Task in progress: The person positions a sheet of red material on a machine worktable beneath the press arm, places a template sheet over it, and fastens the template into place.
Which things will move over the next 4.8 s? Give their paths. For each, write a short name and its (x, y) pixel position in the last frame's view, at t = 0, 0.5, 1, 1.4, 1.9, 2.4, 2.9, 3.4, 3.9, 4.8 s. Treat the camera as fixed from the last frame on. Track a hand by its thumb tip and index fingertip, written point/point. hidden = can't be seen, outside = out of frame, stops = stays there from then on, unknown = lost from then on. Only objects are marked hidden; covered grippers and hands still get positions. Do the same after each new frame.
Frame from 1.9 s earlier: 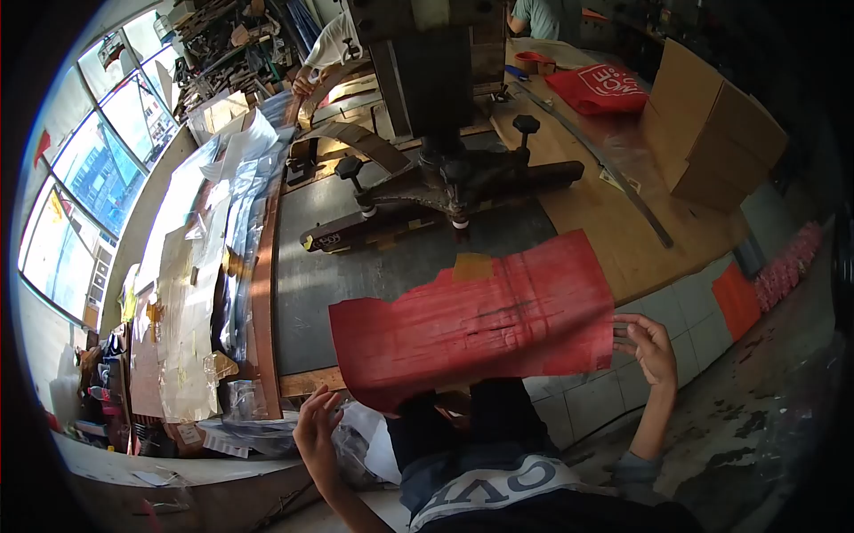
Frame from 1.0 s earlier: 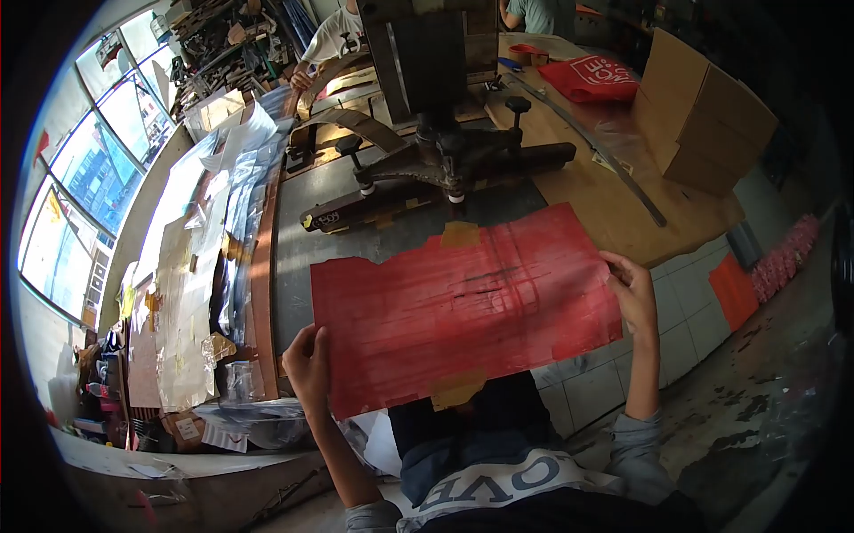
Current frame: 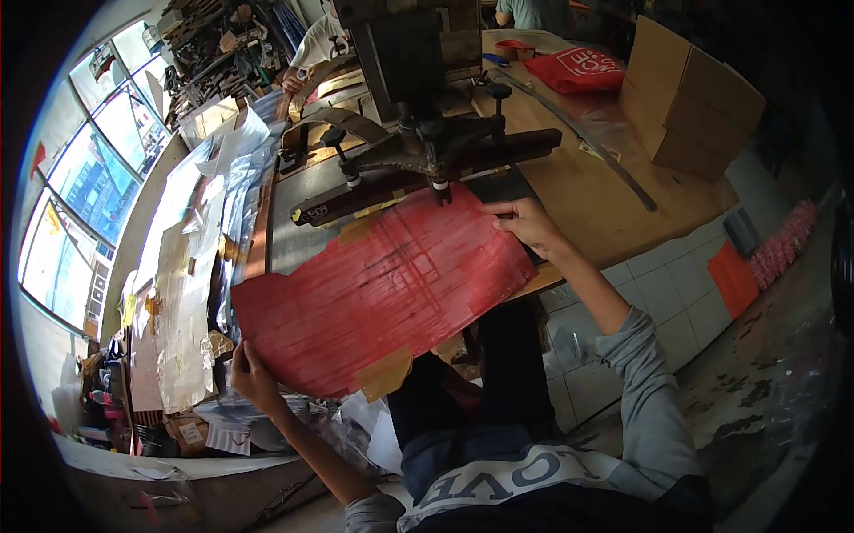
red sheet with tape tabs: (387, 293) (407, 265) (426, 243) (420, 239) (418, 239) (414, 238) (412, 239) (414, 234) (409, 232) (394, 233)
left hand: (244, 343)/(243, 337) (277, 304)/(272, 294) (293, 262)/(288, 252) (293, 260)/(285, 251) (296, 257)/(292, 253) (298, 252)/(287, 247) (296, 257)/(290, 254) (313, 267)/(302, 259) (349, 294)/(331, 263) (412, 338)/(398, 280)
right hand: (493, 225)/(481, 212) (518, 200)/(503, 188) (535, 191)/(524, 180) (531, 193)/(525, 183) (529, 190)/(528, 184) (527, 184)/(530, 178) (530, 187)/(529, 180) (538, 201)/(535, 191) (538, 205)/(536, 195) (406, 237)/(402, 215)

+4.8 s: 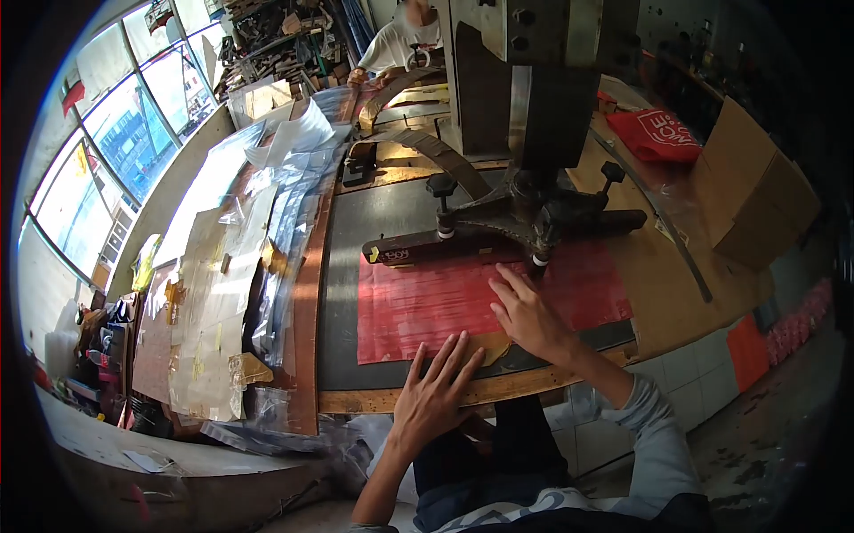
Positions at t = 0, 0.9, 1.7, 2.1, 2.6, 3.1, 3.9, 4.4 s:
right hand: (494, 305)/(494, 280) (478, 290)/(488, 260) (480, 292)/(485, 258) (476, 285)/(487, 253) (475, 285)/(491, 253) (469, 285)/(490, 254) (487, 261)/(495, 258) (492, 254)/(494, 257)

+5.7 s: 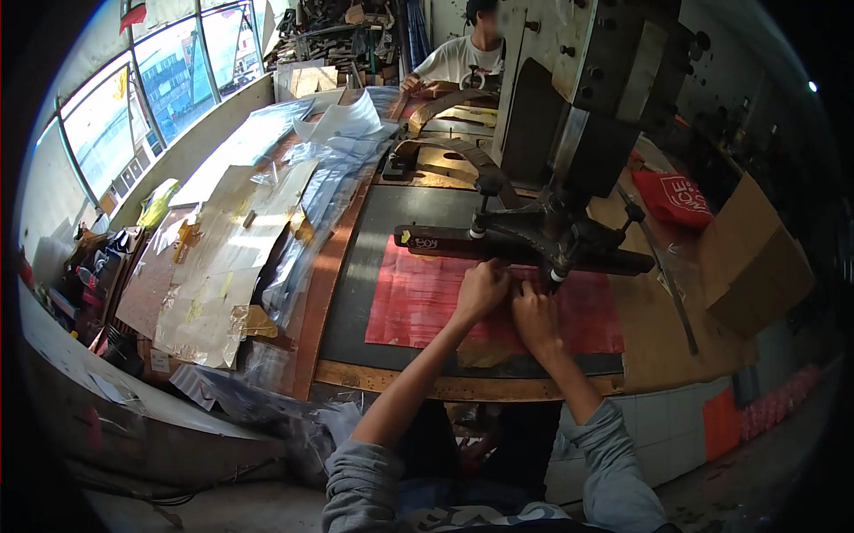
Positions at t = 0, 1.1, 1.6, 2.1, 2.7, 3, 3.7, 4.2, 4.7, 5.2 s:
left hand: (505, 270)/(505, 263) (502, 268)/(496, 272) (501, 276)/(504, 270) (496, 278)/(493, 274) (430, 219)/(413, 230) (451, 208)/(462, 210) (487, 244)/(502, 240) (488, 241)/(500, 240) (469, 203)/(475, 200) (356, 264)/(360, 263)
right hand: (520, 297)/(518, 289) (519, 294)/(512, 266) (513, 294)/(514, 294) (506, 291)/(507, 270) (513, 295)/(504, 265) (507, 294)/(504, 264) (507, 299)/(503, 264) (505, 296)/(501, 264) (502, 296)/(503, 270) (533, 345)/(535, 321)

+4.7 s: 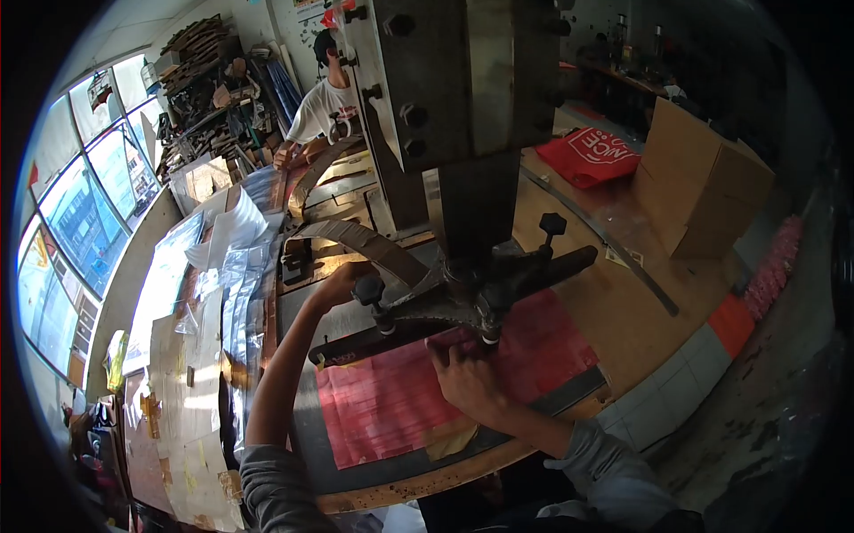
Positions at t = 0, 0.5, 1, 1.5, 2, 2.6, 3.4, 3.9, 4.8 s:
red sheet with tape tabs: (438, 381) (438, 381) (455, 383) (466, 417) stops
small yellow tape piece: hidden (294, 412) (427, 469) (420, 439) (415, 408) (404, 424) (383, 365) stops
left hand: (371, 285)/(378, 275) (287, 414)/(291, 410) (420, 474)/(418, 454) (429, 496)/(428, 488) (408, 416)/(398, 405) (397, 416)/(400, 417) (369, 377)/(375, 368) (373, 375)/(376, 365) (367, 380)/(368, 367)
right hand: (444, 370)/(434, 342) (494, 414)/(487, 388) (534, 444)/(536, 401) (555, 456)/(560, 434) (447, 421)/(442, 410) (415, 419)/(403, 415) (383, 363)/(395, 363) (404, 392)/(392, 371) (398, 395)/(388, 364)

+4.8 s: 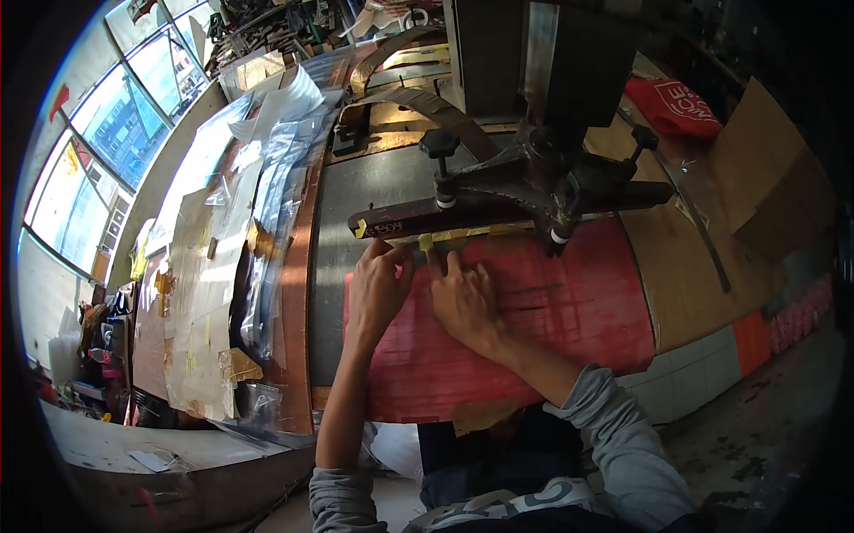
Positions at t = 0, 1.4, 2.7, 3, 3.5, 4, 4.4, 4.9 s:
left hand: (409, 259)/(413, 246) (419, 277)/(419, 244) (417, 280)/(418, 240) (417, 279)/(419, 239) (409, 270)/(409, 251) (415, 273)/(418, 240) stops

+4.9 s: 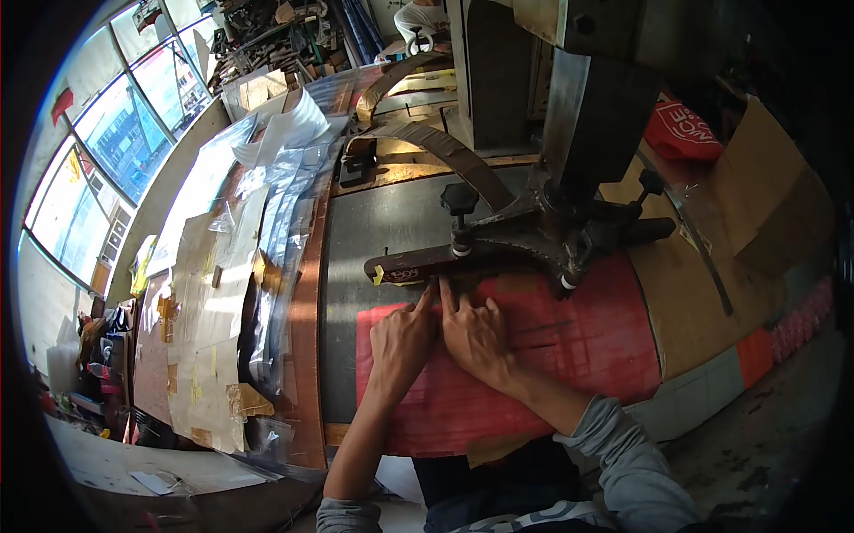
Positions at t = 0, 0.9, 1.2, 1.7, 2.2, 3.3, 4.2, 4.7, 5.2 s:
left hand: (428, 319)/(431, 278) (426, 314)/(410, 284) (423, 319)/(409, 286) (426, 314)/(410, 285) (423, 320)/(408, 285) (415, 298)/(427, 284) (404, 287)/(390, 266) (416, 292)/(399, 266) (425, 300)/(430, 289)
right hand: (451, 316)/(447, 281) (452, 318)/(438, 277) (451, 316)/(437, 275) (453, 318)/(440, 275) (455, 317)/(449, 273) (436, 341)/(436, 316) (440, 342)/(437, 319) (441, 341)/(435, 308) (481, 373)/(478, 357)

